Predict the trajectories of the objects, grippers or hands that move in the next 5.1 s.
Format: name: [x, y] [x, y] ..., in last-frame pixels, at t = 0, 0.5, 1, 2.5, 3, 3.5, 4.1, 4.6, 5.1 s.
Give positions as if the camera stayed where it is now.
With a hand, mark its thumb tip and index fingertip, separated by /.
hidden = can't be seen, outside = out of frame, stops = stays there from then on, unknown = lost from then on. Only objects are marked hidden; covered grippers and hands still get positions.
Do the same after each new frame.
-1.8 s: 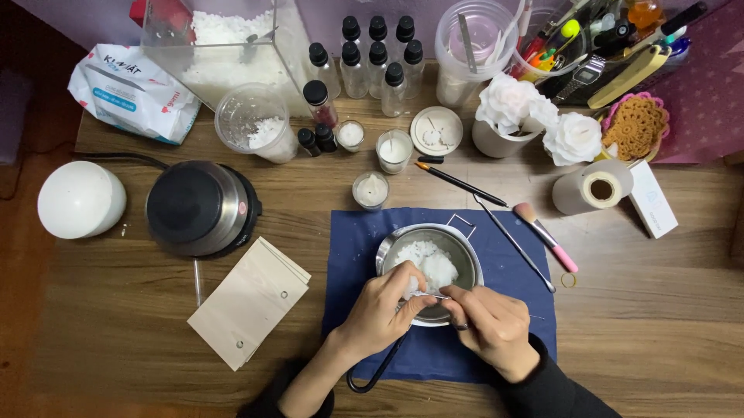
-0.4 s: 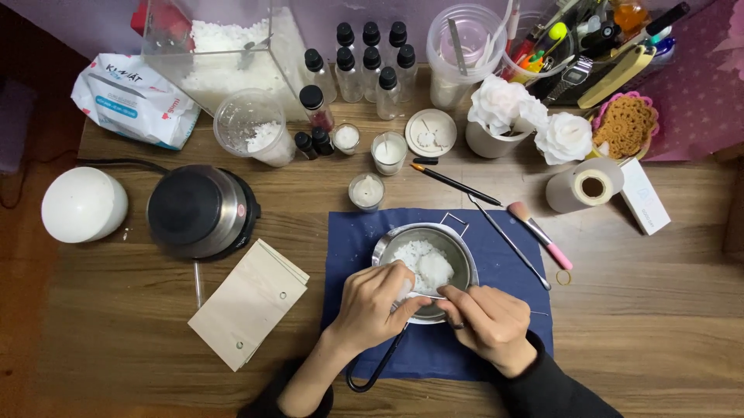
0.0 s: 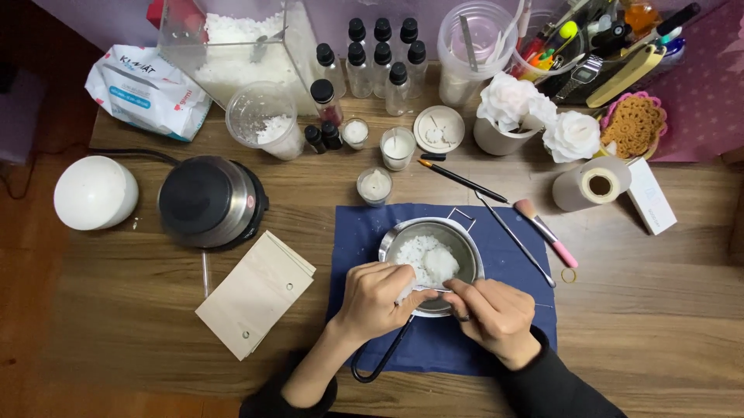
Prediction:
white wax chunk: [406, 290] [418, 272] [405, 266] [416, 284] [415, 286] [416, 284] [414, 288] [410, 277] [395, 278]
left hand: [438, 292]/[397, 292] [424, 279]/[434, 254] [414, 270]/[416, 267] [434, 291]/[418, 286] [439, 291]/[407, 292] [437, 290]/[409, 292] [434, 287]/[409, 295] [437, 286]/[418, 278] [420, 270]/[408, 282]
right hand: [448, 297]/[450, 284] [457, 285]/[457, 279] [459, 283]/[463, 278] [444, 294]/[445, 284] [446, 293]/[448, 286] [447, 295]/[448, 285] [443, 293]/[451, 283] [450, 290]/[456, 279] [444, 287]/[453, 282]

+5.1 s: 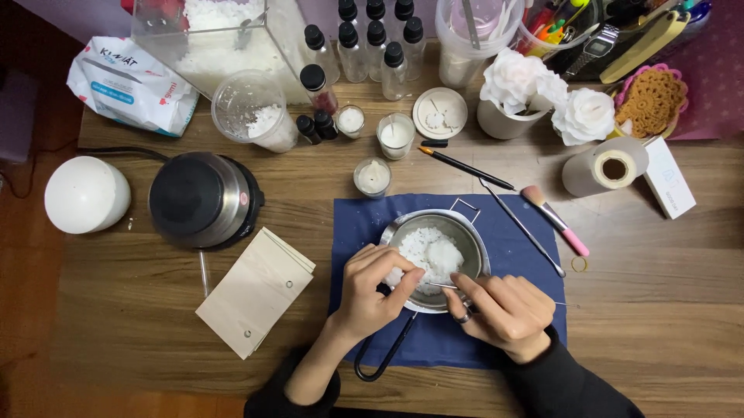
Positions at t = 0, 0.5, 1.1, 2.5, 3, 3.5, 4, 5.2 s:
stack of light wooden boards: [255, 291] [255, 291] [255, 291] [177, 116] outside outside outside outside
thin metal carving tool: [455, 287] [454, 288] [461, 326] [462, 322] [454, 306] hidden hidden [477, 299]
white wax chunk: [395, 276] [400, 280] hidden [454, 292] [449, 272] [446, 267] [445, 270] [459, 274]
left hand: [421, 268]/[409, 280] [434, 275]/[414, 285] [441, 371]/[448, 248] [191, 193]/[132, 86] [170, 80]/outside [190, 43]/outside [191, 61]/outside [392, 357]/[386, 360]
right hand: [447, 284]/[457, 278] [445, 287]/[453, 275] [443, 320]/[443, 285] [446, 300]/[461, 284] [443, 279]/[457, 267] [444, 275]/[453, 260] [440, 278]/[453, 265] [453, 282]/[467, 268]

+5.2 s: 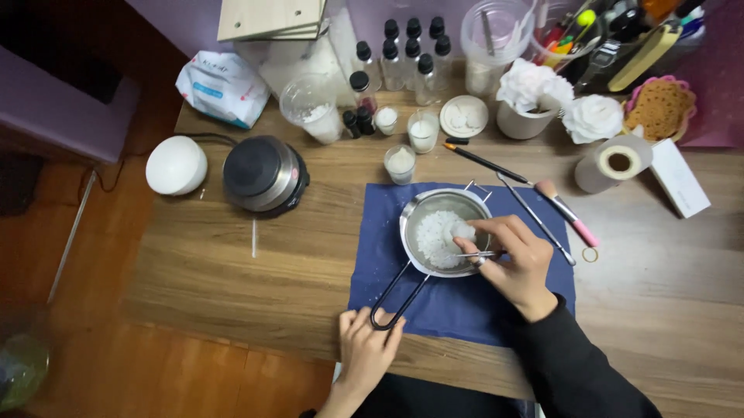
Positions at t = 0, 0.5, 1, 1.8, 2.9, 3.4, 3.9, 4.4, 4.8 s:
thin metal carving tool: [479, 254] [490, 259] [464, 278] [464, 232] [458, 241] stops
white wax chunk: [464, 232] [474, 229] [440, 237] [428, 229] [431, 226] [429, 228] [409, 221] [431, 231] [431, 228]
left hand: [403, 318]/[398, 321] [432, 219]/[430, 215] [445, 250]/[462, 217] [449, 238]/[437, 227] [450, 240]/[442, 219] [452, 242]/[436, 225] [429, 221]/[422, 221] [447, 247]/[440, 229] [449, 246]/[434, 225]
right hand: [458, 238]/[472, 228] [471, 234]/[479, 221] [447, 248]/[446, 238] [485, 235]/[459, 217] [473, 239]/[458, 231] [477, 240]/[457, 229] [460, 239]/[461, 230] [460, 245]/[455, 233] [462, 245]/[456, 231]

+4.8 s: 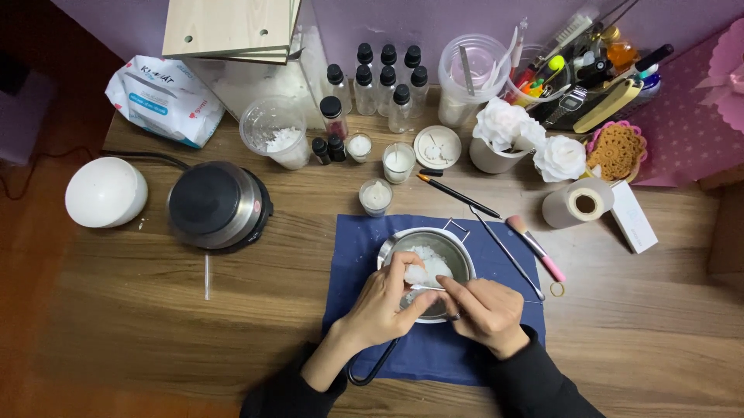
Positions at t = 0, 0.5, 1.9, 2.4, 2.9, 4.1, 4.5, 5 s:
white wax chunk: [415, 274] [417, 280] [412, 285] [403, 282] [414, 273] [413, 284] [413, 284] [409, 288]
left hand: [434, 295]/[418, 271] [432, 292]/[426, 273] [430, 287]/[418, 281] [423, 275]/[414, 284] [418, 283]/[421, 265] [440, 303]/[420, 282] [439, 302]/[418, 285] [439, 300]/[414, 290]

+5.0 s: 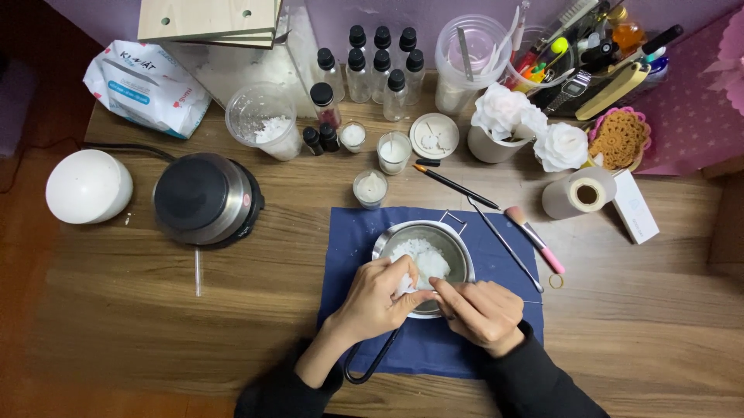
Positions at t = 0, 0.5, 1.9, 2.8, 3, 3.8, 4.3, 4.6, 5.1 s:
white wax chunk: [405, 284] [396, 273] [409, 277] [406, 274] [396, 273] [406, 269] stops
left hand: [436, 297]/[410, 287] [414, 273]/[407, 274] [436, 297]/[413, 278] [427, 290]/[415, 270] [406, 283]/[405, 268] [425, 284]/[417, 261] [420, 273]/[411, 261] [419, 274]/[411, 263] [415, 282]/[417, 271]
right hand: [437, 296]/[434, 282] [437, 288]/[434, 275] [440, 297]/[434, 278] [443, 289]/[438, 274] [449, 286]/[446, 272] [450, 278]/[444, 265] [456, 278]/[439, 268] [451, 279]/[438, 274] [444, 289]/[437, 285]

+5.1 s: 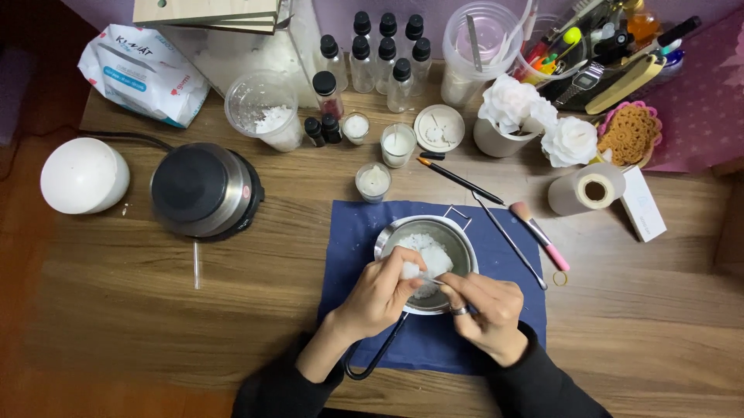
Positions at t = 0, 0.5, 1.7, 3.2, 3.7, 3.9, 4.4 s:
white wax chunk: [410, 269] [397, 257] [408, 248] [414, 273] [415, 275] [413, 275] [409, 269]
left hand: [419, 280]/[421, 268] [405, 274]/[409, 256] [409, 257]/[415, 233] [433, 287]/[430, 262] [437, 284]/[428, 268] [436, 281]/[430, 266] [417, 281]/[426, 254]
right hand: [449, 287]/[440, 282] [459, 283]/[449, 276] [452, 279]/[447, 267] [449, 288]/[440, 278] [448, 283]/[442, 273] [450, 284]/[445, 268] [455, 282]/[456, 283]

